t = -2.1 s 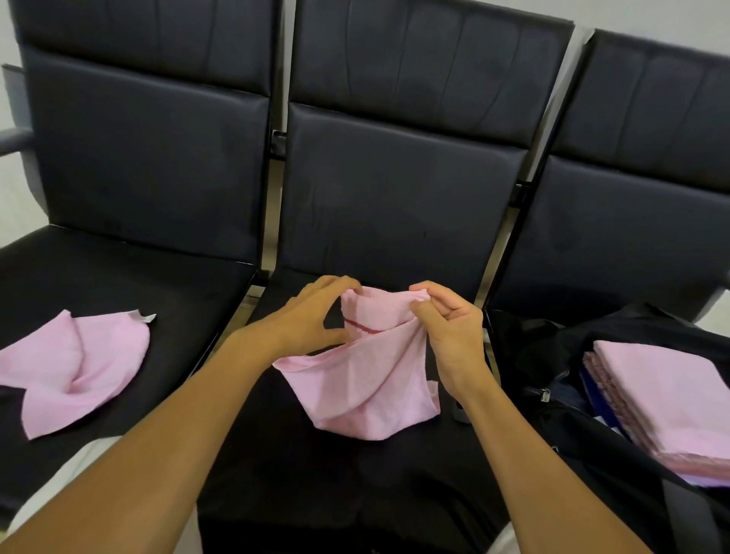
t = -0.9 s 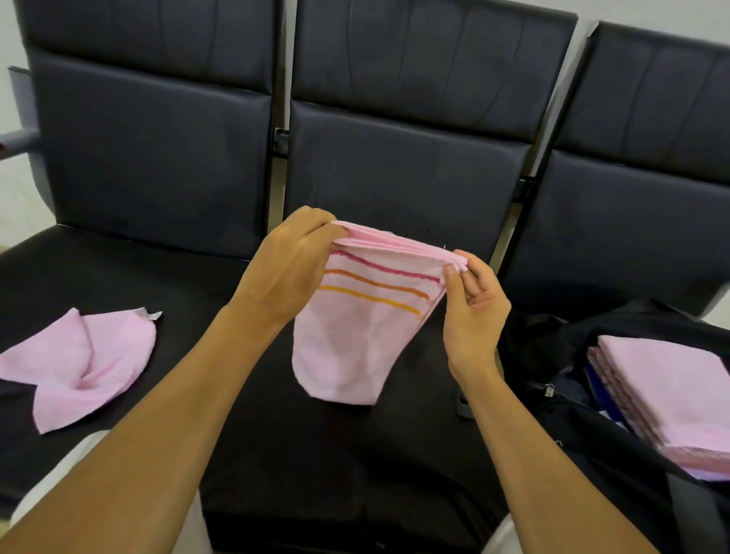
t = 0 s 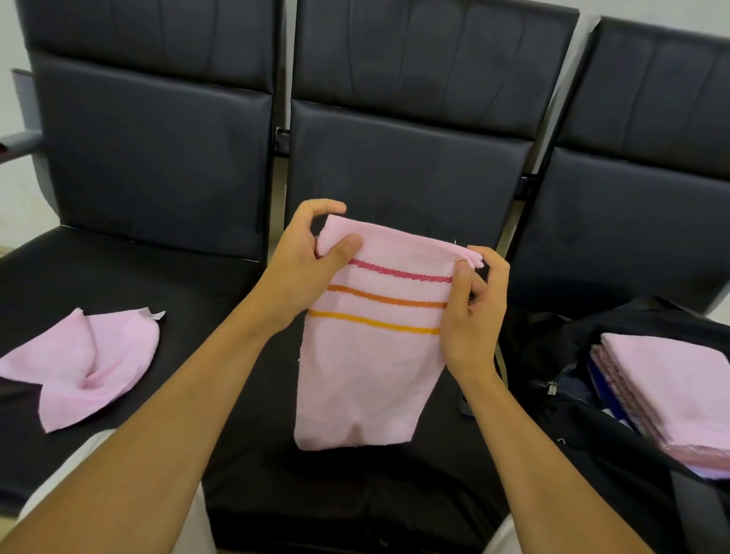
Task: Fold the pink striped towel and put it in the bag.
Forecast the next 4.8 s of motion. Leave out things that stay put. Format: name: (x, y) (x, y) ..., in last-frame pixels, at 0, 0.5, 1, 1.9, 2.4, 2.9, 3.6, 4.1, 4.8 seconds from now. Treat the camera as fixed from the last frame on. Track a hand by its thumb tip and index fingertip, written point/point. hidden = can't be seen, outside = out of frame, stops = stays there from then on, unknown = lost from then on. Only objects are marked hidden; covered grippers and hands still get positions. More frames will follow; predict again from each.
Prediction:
pink striped towel: (374, 331) (376, 313) (372, 361) (354, 341) (356, 342) (377, 335) (369, 324) (334, 320) (337, 320)
left hand: (358, 234)/(349, 215) (350, 232)/(370, 243) (351, 240)/(378, 247) (320, 223)/(346, 231) (295, 252)/(307, 253) (320, 252)/(343, 268) (325, 261)/(315, 235) (305, 239)/(286, 214) (301, 246)/(294, 225)
right hand: (464, 264)/(468, 249) (456, 264)/(458, 245) (440, 265)/(441, 248) (400, 304)/(379, 305) (391, 318)/(377, 302) (419, 291)/(400, 280) (421, 289)/(400, 280) (388, 306)/(376, 307) (391, 303)/(388, 288)

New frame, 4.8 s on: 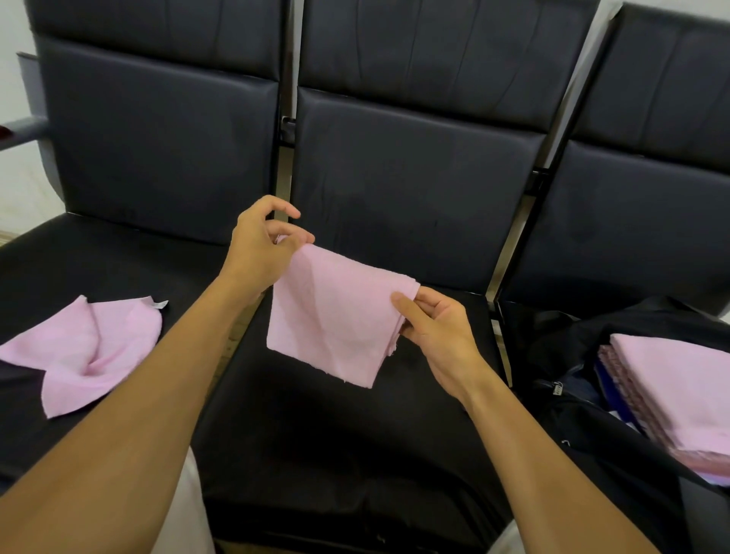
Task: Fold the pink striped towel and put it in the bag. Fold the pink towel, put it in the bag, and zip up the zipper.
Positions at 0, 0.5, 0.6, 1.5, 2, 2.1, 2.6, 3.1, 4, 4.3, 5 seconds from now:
pink striped towel: (339, 313) (340, 338) (340, 336) (371, 312) (378, 327) (378, 320) (414, 312) (548, 334) (640, 406) (643, 411) (676, 377)
left hand: (304, 237)/(298, 215) (318, 295)/(320, 270) (319, 308)/(321, 281) (334, 239)/(335, 246) (364, 278)/(353, 290) (367, 282)/(363, 286) (410, 308)/(397, 271) (599, 351)/(571, 300) (727, 368)/(702, 332) (724, 388)/(695, 350) (566, 302)/(545, 305)
right hand: (395, 297)/(392, 282) (388, 311)/(393, 289) (384, 321)/(394, 291) (440, 276)/(439, 273) (419, 297)/(412, 310) (424, 300)/(416, 303) (476, 296)/(473, 291) (656, 347)/(639, 340) (690, 370)/(698, 344) (687, 382)/(708, 349) (594, 300)/(589, 312)

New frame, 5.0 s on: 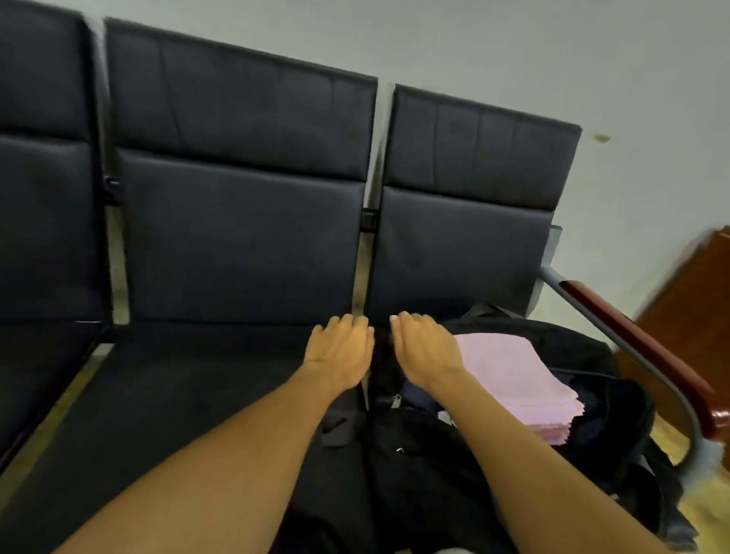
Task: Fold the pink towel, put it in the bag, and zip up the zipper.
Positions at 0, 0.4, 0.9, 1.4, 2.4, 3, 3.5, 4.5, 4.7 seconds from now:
plain pink towel: outside outside outside outside (23, 424) (184, 388) (210, 350) (206, 424) (212, 336)
left hand: (371, 325)/(362, 330) (101, 303)/(105, 321) outside outside outside (64, 347)/(87, 345) (84, 333)/(106, 309) (107, 402)/(108, 419) (102, 346)/(123, 318)
right hand: (393, 319)/(397, 329) (115, 288)/(143, 312) outside outside (41, 379)/(56, 390) (245, 353)/(247, 357) (277, 332)/(270, 316) (268, 377)/(262, 392) (289, 331)/(279, 317)

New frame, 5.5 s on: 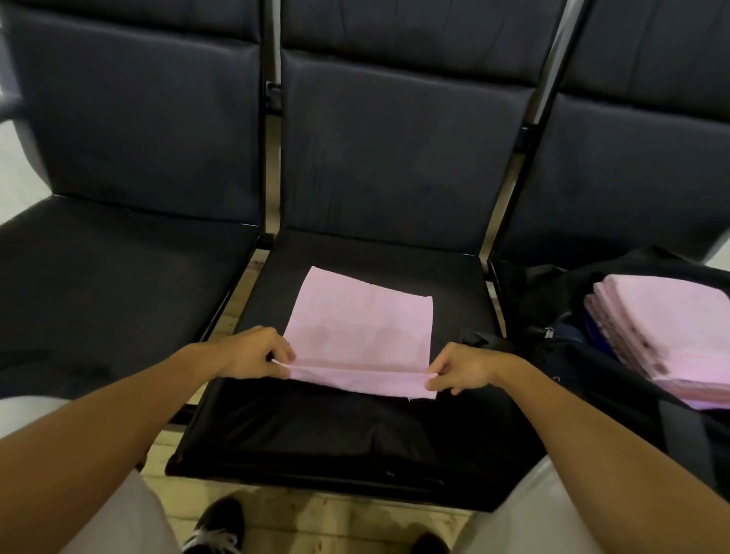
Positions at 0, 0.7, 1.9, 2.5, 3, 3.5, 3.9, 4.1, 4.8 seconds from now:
plain pink towel: (360, 337) (357, 355) (352, 342) (364, 322) (358, 279) (347, 281) (336, 281) (336, 299) (333, 300)
left hand: (287, 374)/(291, 372) (291, 340)/(297, 341) (294, 308)/(299, 302) (302, 303)/(301, 297) (288, 244)/(285, 240) (269, 238)/(269, 224) (268, 240)/(272, 236) (285, 239)/(291, 233) (273, 250)/(280, 249)
right hand: (425, 386)/(424, 389) (434, 356)/(433, 364) (414, 323)/(413, 323) (426, 286)/(427, 287) (442, 256)/(443, 250) (438, 249)/(450, 263) (413, 255)/(414, 248) (407, 257)/(406, 252) (406, 261)/(406, 256)

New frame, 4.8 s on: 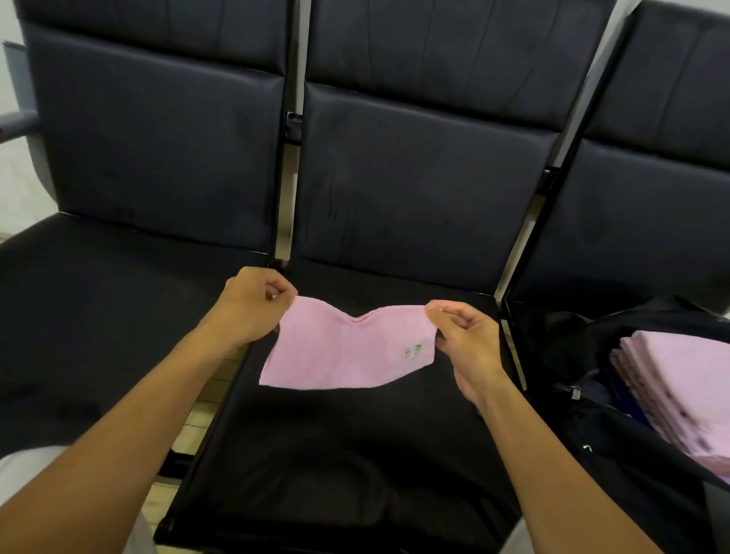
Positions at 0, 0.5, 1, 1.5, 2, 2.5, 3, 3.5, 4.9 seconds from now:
plain pink towel: (349, 348) (355, 349) (357, 360) (372, 365) (368, 367) (354, 364) (341, 333) (343, 341) (361, 352)
left hand: (289, 293)/(296, 292) (289, 303)/(308, 307) (315, 309)/(333, 312) (360, 341)/(374, 322) (369, 335)/(371, 325) (366, 317)/(367, 296) (340, 287)/(348, 264) (351, 295)/(358, 275) (333, 330)/(348, 329)
right hand: (428, 309)/(427, 303) (433, 309)/(433, 305) (415, 314)/(414, 309) (383, 327)/(380, 316) (379, 329)/(374, 316) (375, 328)/(385, 325) (376, 349)/(384, 334) (374, 364)/(373, 358) (389, 317)/(383, 305)

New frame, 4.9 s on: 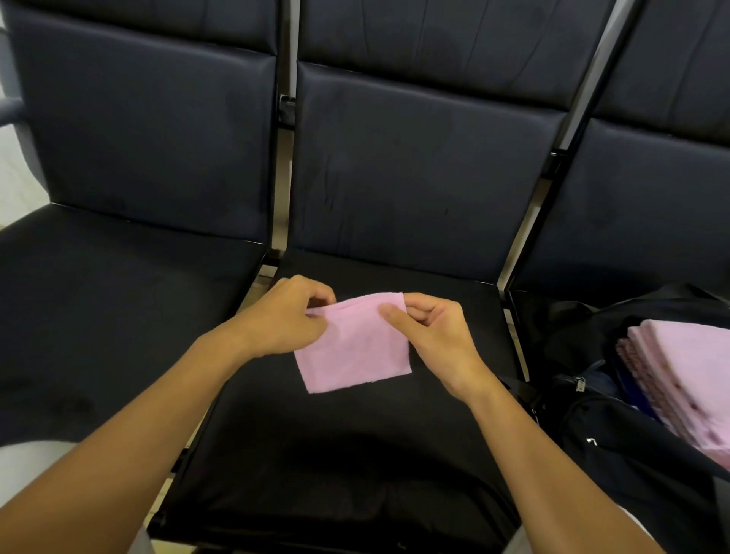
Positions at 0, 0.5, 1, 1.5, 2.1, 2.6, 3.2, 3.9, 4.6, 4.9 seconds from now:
plain pink towel: (355, 344) (368, 366) (370, 325) (433, 340) outside outside outside outside stops
black duffel bag: (651, 450) (651, 450) (651, 450) (651, 450) (651, 450) (651, 450) (651, 450) (676, 491) (680, 485) (678, 483)
left hand: (326, 321)/(341, 320) (380, 322)/(377, 328) (342, 274)/(350, 286) (391, 291)/(399, 302) (660, 303)/(664, 322) (685, 331)/(659, 336) (665, 351)/(664, 317) (618, 310)/(629, 296) (648, 316)/(648, 314) (697, 411)/(662, 401)
right hand: (384, 307)/(378, 296) (373, 309)/(370, 312) (420, 295)/(400, 299) (466, 310)/(458, 318) outside outside (691, 353)/(709, 326) (686, 359)/(698, 330) (718, 360)/(722, 351) outside

